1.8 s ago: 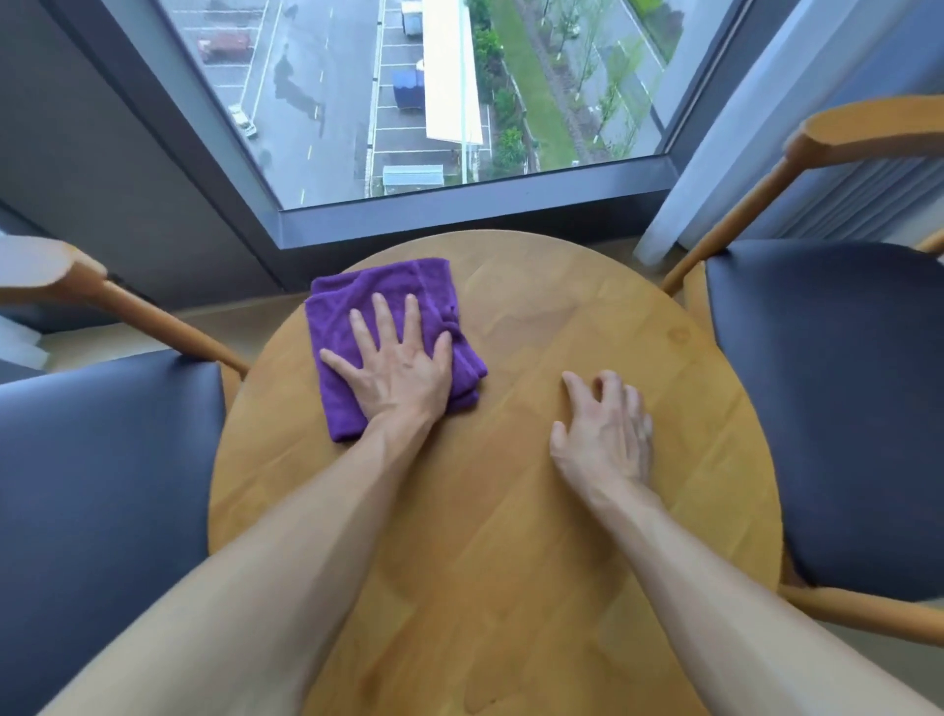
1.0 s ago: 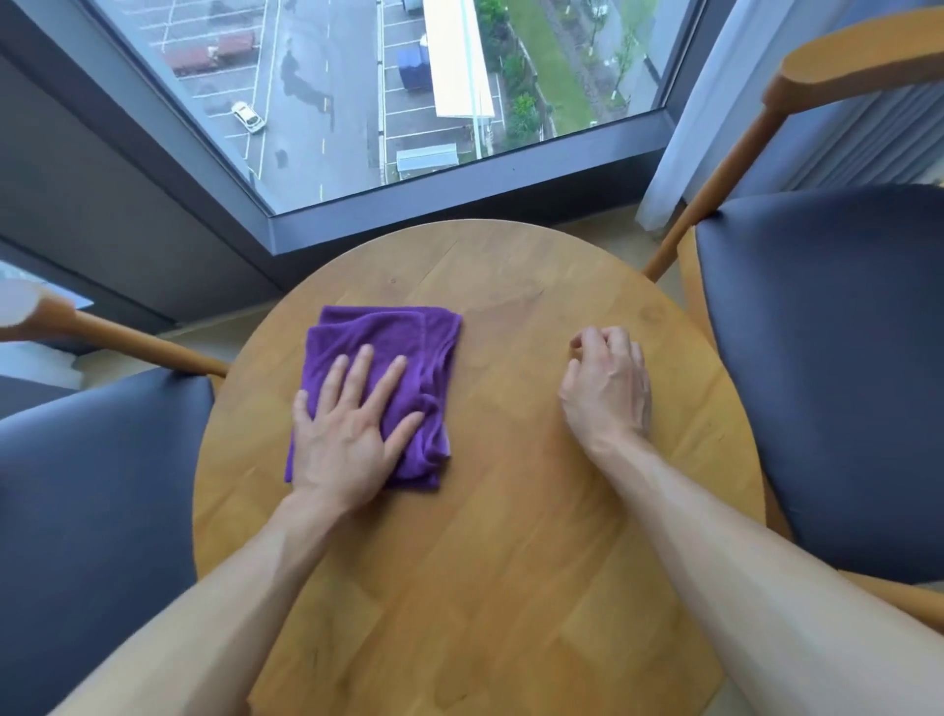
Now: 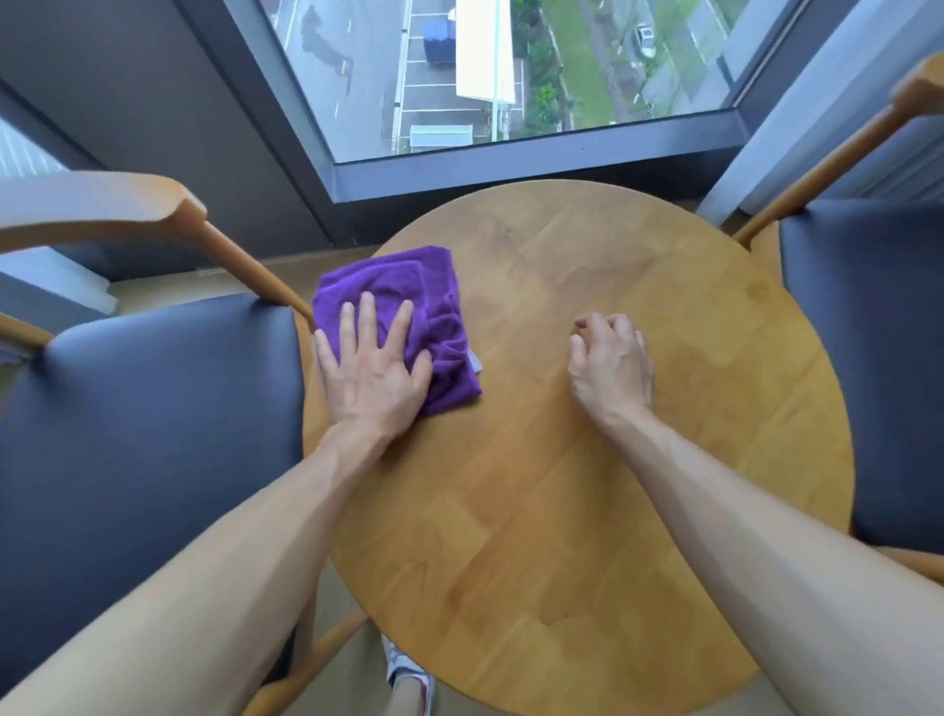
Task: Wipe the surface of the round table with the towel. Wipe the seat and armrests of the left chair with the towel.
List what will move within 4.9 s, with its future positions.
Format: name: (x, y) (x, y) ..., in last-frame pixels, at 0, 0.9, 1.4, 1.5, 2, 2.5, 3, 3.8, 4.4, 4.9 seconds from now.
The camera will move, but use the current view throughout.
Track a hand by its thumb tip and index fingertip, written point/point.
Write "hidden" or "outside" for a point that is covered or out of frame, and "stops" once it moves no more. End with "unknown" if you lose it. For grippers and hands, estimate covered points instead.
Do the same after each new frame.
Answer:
purple towel: (395, 328) (729, 341) (642, 580) (580, 596) (387, 505) (145, 380) (72, 374) (156, 324) (11, 409) (97, 393)
left hand: (423, 351)/(404, 305) (789, 384)/(754, 328) (670, 666)/(668, 579) (598, 677)/(586, 596) (385, 531)/(393, 491) (136, 390)/(118, 378) (97, 364)/(62, 352) (178, 327)/(169, 309) outside/(3, 384) (94, 413)/(100, 371)
right hand: (576, 337)/(578, 327) (819, 385)/(811, 368) (727, 543)/(753, 528) (666, 565)/(689, 545) (455, 512)/(460, 502) (248, 384)/(252, 383) (177, 394)/(178, 357) (211, 395)/(201, 359) (217, 405)/(218, 387) (215, 396)/(220, 382)

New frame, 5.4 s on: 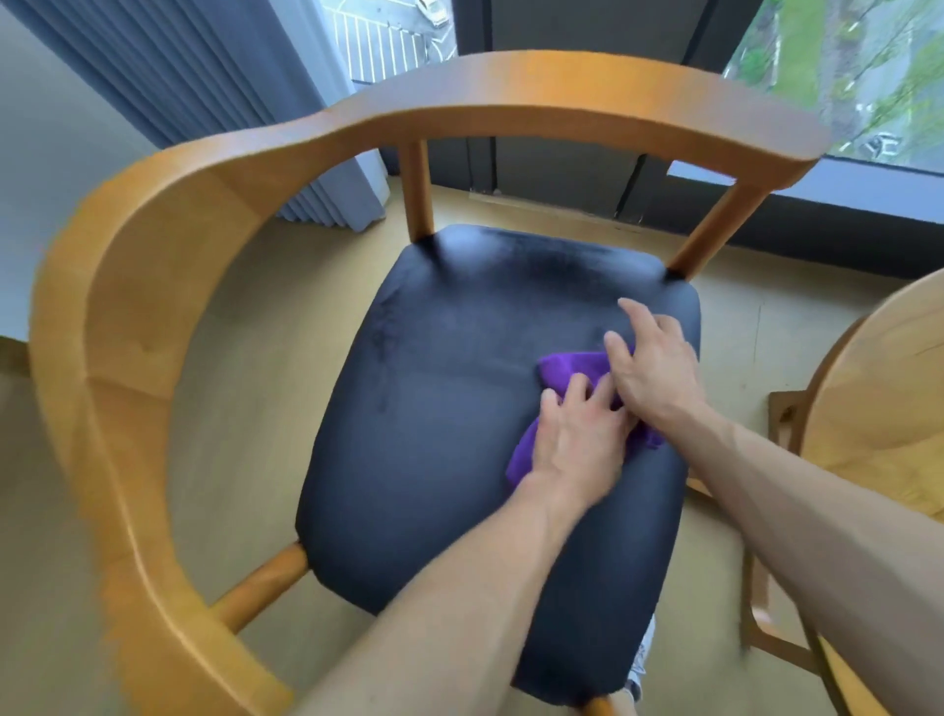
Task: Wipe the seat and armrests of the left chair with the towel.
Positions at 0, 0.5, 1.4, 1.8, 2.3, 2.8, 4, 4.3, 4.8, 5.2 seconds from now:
purple towel: (578, 406) (347, 377) (394, 473) (584, 463) (582, 339) (692, 317) (602, 436) (536, 464) (591, 600) (462, 604)
left hand: (608, 435)/(631, 406) (362, 405)/(354, 373) (427, 492)/(419, 447) (590, 435)/(560, 413) (509, 351)/(511, 314) (510, 356)/(510, 311) (502, 370)/(512, 312) (487, 391)/(501, 342) (461, 491)/(476, 471) (447, 475)/(472, 474)
right hand: (614, 331)/(623, 302) (555, 411)/(551, 373) (567, 401)/(561, 381) (633, 353)/(617, 344) (565, 358)/(581, 305) (722, 311)/(713, 289) (598, 470)/(614, 425) (552, 500)/(550, 451) (603, 629)/(605, 581) (488, 615)/(459, 573)

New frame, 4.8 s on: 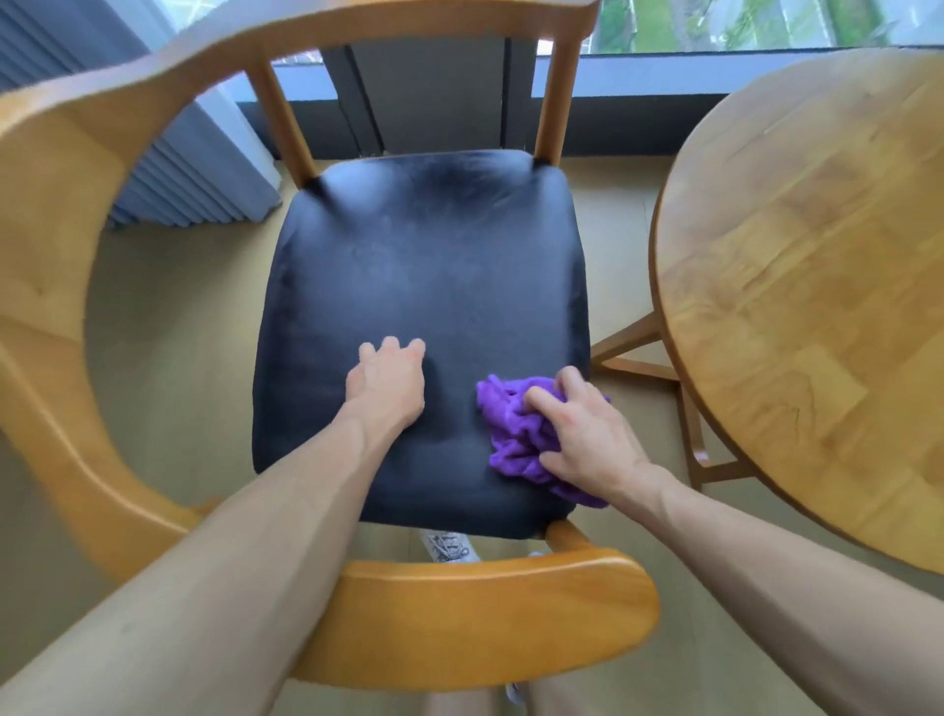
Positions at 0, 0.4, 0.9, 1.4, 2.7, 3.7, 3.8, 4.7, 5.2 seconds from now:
purple towel: (528, 433) (420, 468) (304, 459) (455, 496) (491, 379) (390, 332) (365, 324) (348, 290) (362, 226)
left hand: (398, 383)/(408, 364) (380, 368)/(405, 367) (338, 335)/(355, 340) (370, 330)/(350, 354) (358, 323)/(349, 343) (359, 284)/(350, 255) (321, 264)/(291, 240) (349, 341)/(356, 288) (399, 230)/(374, 206)
right hand: (543, 453)/(535, 412) (444, 470)/(411, 445) (285, 459)/(251, 450) (481, 514)/(449, 524) (512, 394)/(502, 354) (492, 326)/(491, 306) (506, 327)/(506, 308) (520, 335)/(523, 322) (479, 281)/(476, 259)

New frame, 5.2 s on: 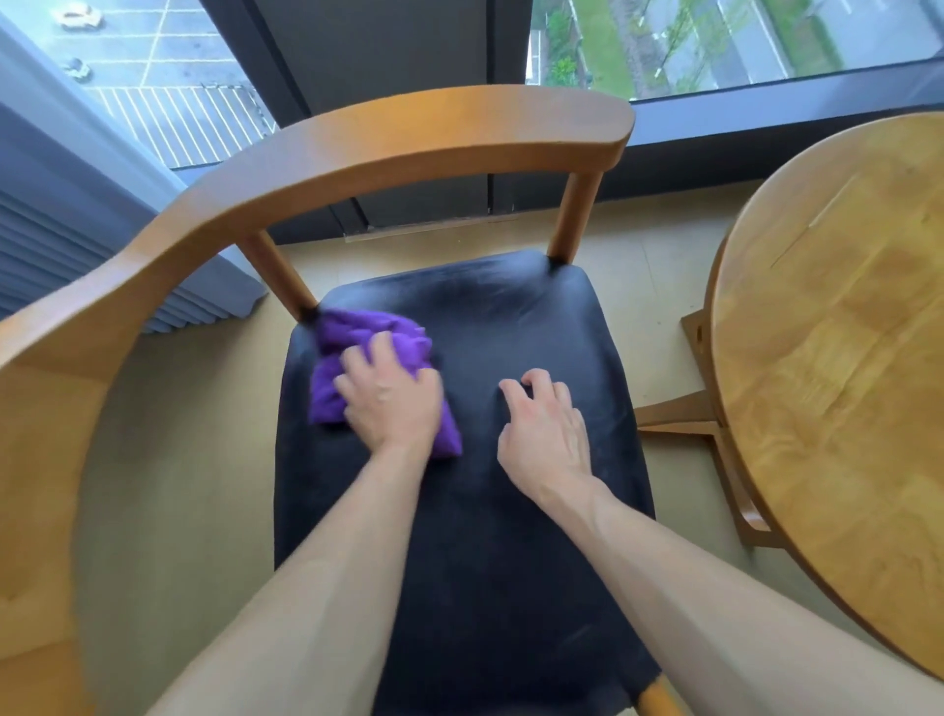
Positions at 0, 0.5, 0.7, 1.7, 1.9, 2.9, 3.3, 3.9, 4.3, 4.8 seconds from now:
purple towel: (376, 372) (305, 367) (333, 354) (374, 330) (324, 373) (416, 539) (443, 507) (362, 492) (335, 482) (452, 536)
left hand: (418, 371)/(386, 345) (320, 386)/(302, 339) (348, 335)/(313, 324) (354, 384)/(383, 343) (350, 404)/(334, 361) (392, 591)/(410, 538) (479, 530)/(456, 489) (357, 531)/(357, 485) (379, 502)/(356, 465) (466, 566)/(471, 519)
right hand: (517, 422)/(508, 393) (545, 418)/(532, 367) (537, 419)/(528, 361) (559, 414)/(543, 364) (569, 395)/(546, 354) (583, 473)/(562, 439) (585, 461)/(567, 435) (554, 458)/(563, 438) (552, 460)/(560, 434) (560, 458)/(560, 434)

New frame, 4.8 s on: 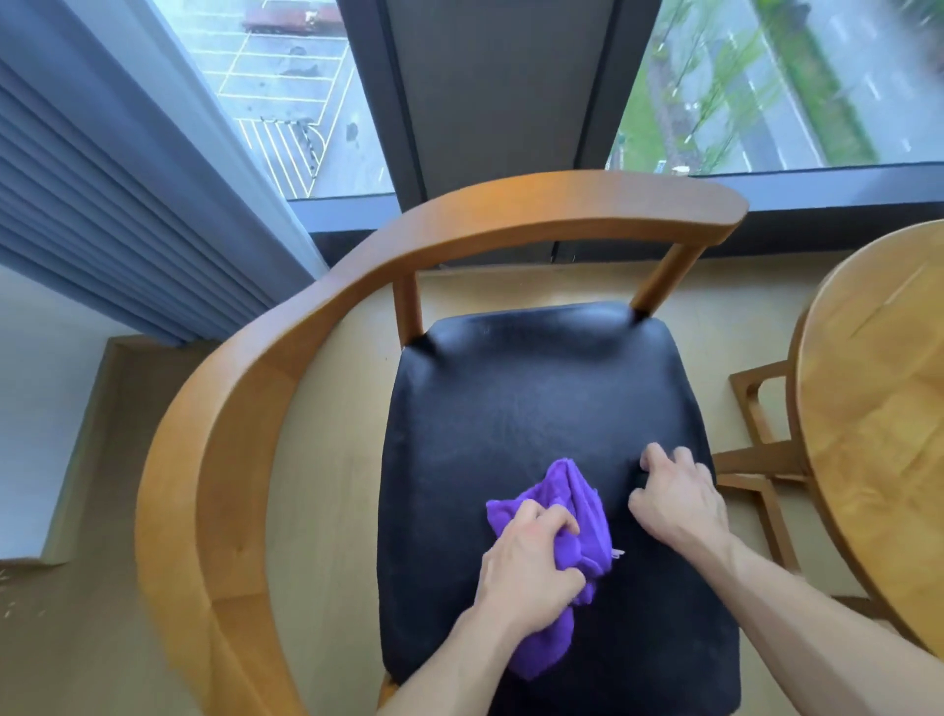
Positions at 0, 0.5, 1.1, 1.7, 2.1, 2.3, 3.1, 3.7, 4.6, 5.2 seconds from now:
purple towel: (558, 549) (578, 416) (694, 273) (671, 303) (578, 345) (433, 364) (414, 299) (423, 325) (471, 383) (483, 427)
left hand: (572, 577)/(575, 535) (575, 421)/(575, 377) (673, 296)/(668, 247) (659, 304)/(658, 274) (570, 356)/(552, 318) (428, 367)/(395, 327) (431, 292)/(392, 289) (426, 324)/(400, 304) (472, 391)/(462, 365) (474, 451)/(491, 421)
right hand: (650, 490)/(647, 469) (642, 501)/(637, 463) (699, 301)/(730, 269) (660, 387)/(654, 367) (653, 394)/(652, 373) (648, 389)/(652, 368) (642, 394)/(654, 369) (636, 397)/(654, 372) (626, 416)/(633, 372) (555, 463)/(568, 423)

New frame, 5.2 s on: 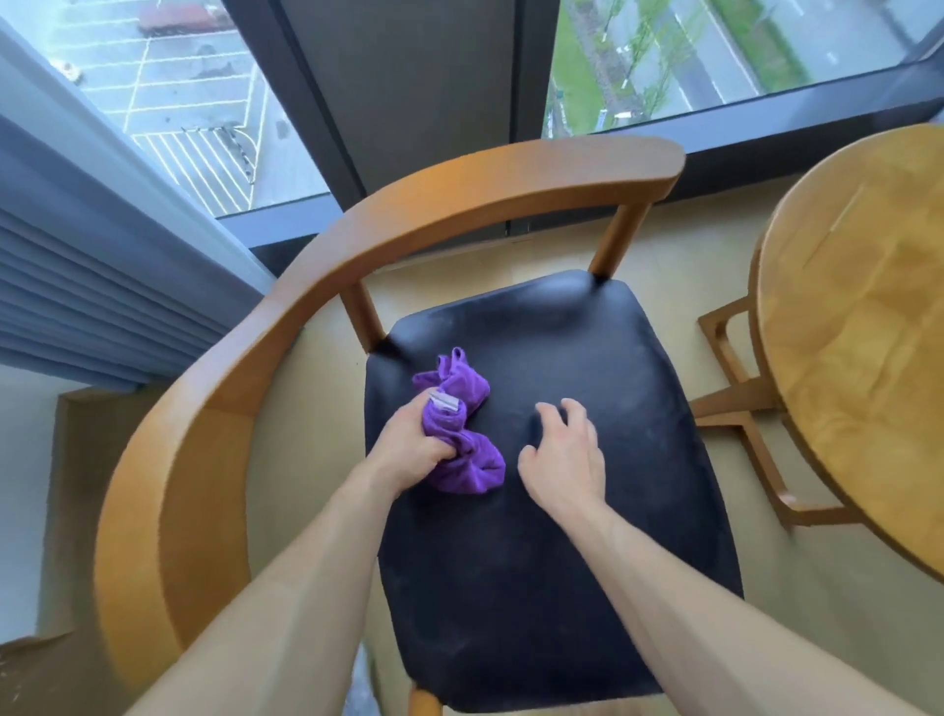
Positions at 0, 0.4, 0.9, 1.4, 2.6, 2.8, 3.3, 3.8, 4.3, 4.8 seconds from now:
purple towel: (459, 425) (455, 429) (620, 482) outside (729, 646) (652, 626) outside outside outside outside
left hand: (455, 451)/(466, 418) (458, 453)/(471, 411) (614, 494)/(629, 477) (761, 699)/outside (705, 646)/(733, 647) (634, 618)/(661, 627) outside outside outside outside
right hand: (538, 446)/(544, 403) (510, 494)/(540, 449) (637, 548)/(646, 536) outside (704, 670)/(709, 677) (729, 676)/(744, 651) (638, 675)/(645, 618) (591, 654)/(605, 596) (583, 657)/(600, 595) (584, 657)/(602, 594)

